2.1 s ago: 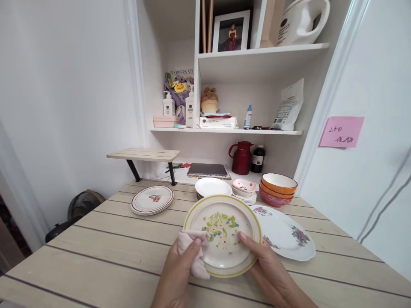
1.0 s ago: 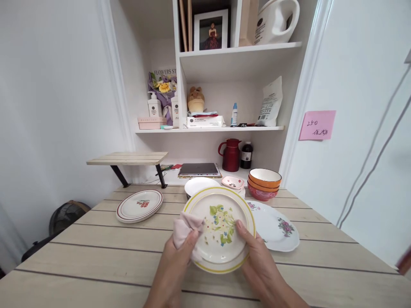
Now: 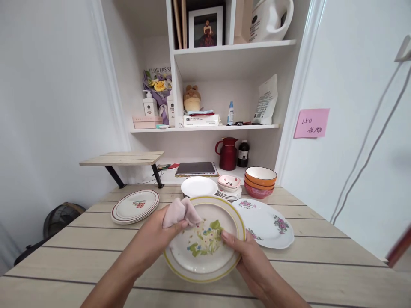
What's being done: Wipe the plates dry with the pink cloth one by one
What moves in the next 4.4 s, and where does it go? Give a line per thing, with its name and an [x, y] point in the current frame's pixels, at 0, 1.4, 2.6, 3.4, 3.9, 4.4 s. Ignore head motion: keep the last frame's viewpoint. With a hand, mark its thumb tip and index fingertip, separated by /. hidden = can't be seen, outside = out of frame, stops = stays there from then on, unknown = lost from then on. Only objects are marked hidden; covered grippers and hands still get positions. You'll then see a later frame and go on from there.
pink cloth: [180, 213] [174, 220] [172, 237] [163, 231] [165, 227] [156, 233]
yellow-rimmed plate with green floral pattern: [205, 239] [216, 227] [191, 247] [202, 226] [201, 215] [201, 232]
left hand: [191, 218]/[192, 215] [187, 224]/[186, 220] [178, 240]/[177, 249] [177, 234]/[177, 230] [176, 223]/[179, 214] [169, 234]/[160, 223]
right hand: [224, 232]/[217, 214] [235, 220]/[233, 202] [205, 243]/[196, 223] [225, 230]/[222, 202] [219, 209]/[211, 202] [215, 222]/[208, 217]

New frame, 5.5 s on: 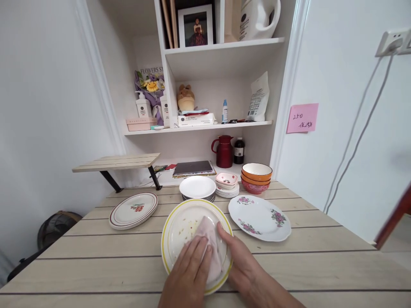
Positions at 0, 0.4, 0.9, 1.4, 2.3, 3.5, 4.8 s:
pink cloth: [209, 244] [202, 214] [216, 238] [196, 234] [214, 227] [219, 228] [207, 221]
yellow-rimmed plate with green floral pattern: [196, 245] [197, 244] [197, 242] [208, 232] [205, 233] [205, 231] [195, 246]
left hand: [198, 271]/[215, 252] [199, 231]/[205, 215] [209, 256]/[220, 238] [187, 257]/[196, 235] [206, 243]/[213, 228] [209, 246]/[224, 232] [209, 240]/[212, 219]
right hand: [216, 222]/[200, 229] [219, 217]/[200, 217] [221, 217]/[200, 223] [227, 213]/[212, 213] [225, 213]/[208, 214] [229, 211]/[215, 209] [218, 219]/[204, 218]

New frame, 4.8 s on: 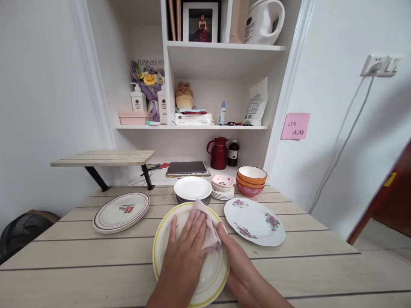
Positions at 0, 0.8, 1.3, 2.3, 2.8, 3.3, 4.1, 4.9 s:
pink cloth: [205, 225] [196, 219] [216, 234] [204, 225] [215, 236] [192, 224] [211, 232] [217, 236]
yellow-rimmed plate with green floral pattern: [191, 252] [198, 245] [206, 232] [193, 251] [215, 222] [203, 240] [217, 220] [205, 238]
left hand: [206, 245]/[210, 223] [198, 238]/[199, 217] [215, 258]/[219, 233] [205, 242]/[205, 221] [216, 257]/[219, 233] [196, 239]/[195, 218] [207, 252]/[215, 229] [215, 264]/[222, 234]
right hand: [216, 223]/[200, 222] [221, 220]/[207, 216] [231, 214]/[215, 212] [217, 223]/[201, 222] [238, 210]/[220, 209] [223, 217]/[210, 216] [242, 205]/[221, 204] [228, 215]/[212, 213]

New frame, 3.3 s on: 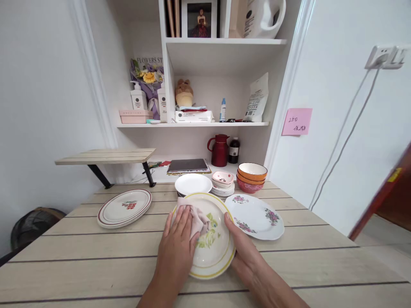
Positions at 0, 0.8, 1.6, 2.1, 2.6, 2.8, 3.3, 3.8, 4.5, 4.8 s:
pink cloth: [192, 219] [211, 226] [217, 230] [193, 213] [208, 219] [222, 237] [191, 215] [214, 229] [190, 214] [180, 218]
yellow-rimmed plate with green floral pattern: [203, 234] [217, 215] [205, 232] [204, 233] [198, 246] [203, 237] [208, 234] [200, 244] [207, 237] [204, 248]
left hand: [196, 233]/[196, 213] [208, 246]/[215, 224] [215, 256]/[221, 228] [195, 231]/[196, 209] [218, 252]/[213, 217] [223, 264]/[229, 234] [194, 230]/[194, 208] [221, 260]/[219, 222] [190, 229]/[192, 208] [181, 218]/[173, 204]
right hand: [223, 212]/[210, 211] [241, 201]/[221, 200] [228, 210]/[212, 209] [226, 211]/[213, 209] [219, 216]/[205, 215] [227, 211]/[211, 213] [228, 210]/[214, 209] [222, 213]/[210, 212] [226, 210]/[214, 210] [219, 218]/[209, 213]

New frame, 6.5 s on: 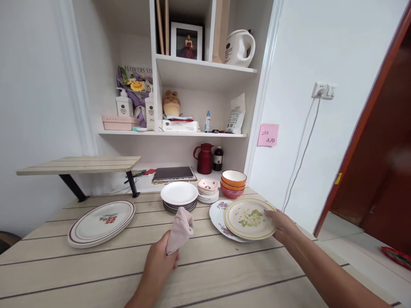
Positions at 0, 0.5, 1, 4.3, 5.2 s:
pink cloth: [180, 229] [183, 231] [185, 233] hidden [158, 224]
yellow-rimmed plate with green floral pattern: [251, 219] [247, 221] [237, 220] stops
red-rimmed plate with red motif: [102, 222] [102, 222] [102, 222] [126, 220] [192, 211]
left hand: [175, 253]/[179, 247] [175, 254]/[181, 249] [176, 257]/[182, 252] [165, 242]/[170, 246] [158, 238]/[163, 236]
right hand: [262, 206]/[261, 204] [259, 211]/[259, 214] [252, 212]/[254, 213] [135, 209]/[135, 214] [202, 212]/[201, 204]

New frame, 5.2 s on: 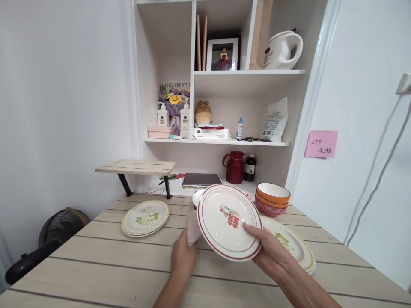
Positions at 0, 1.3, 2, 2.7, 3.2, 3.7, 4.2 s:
pink cloth: [193, 228] [218, 238] [239, 254] [230, 250] [239, 258] [210, 231] [233, 252]
red-rimmed plate with red motif: [229, 222] [229, 260] [223, 268] [230, 246] [225, 252] [231, 246] [222, 260]
left hand: [193, 241]/[197, 240] [210, 251]/[209, 219] [240, 278]/[249, 262] [238, 275]/[246, 260] [242, 280]/[255, 264] [214, 248]/[221, 229] [224, 277]/[249, 258]
right hand: [240, 224]/[237, 215] [252, 236]/[236, 234] [246, 243]/[233, 238] [257, 236]/[240, 233] [254, 236]/[235, 235] [258, 233]/[243, 226] [250, 240]/[233, 234]

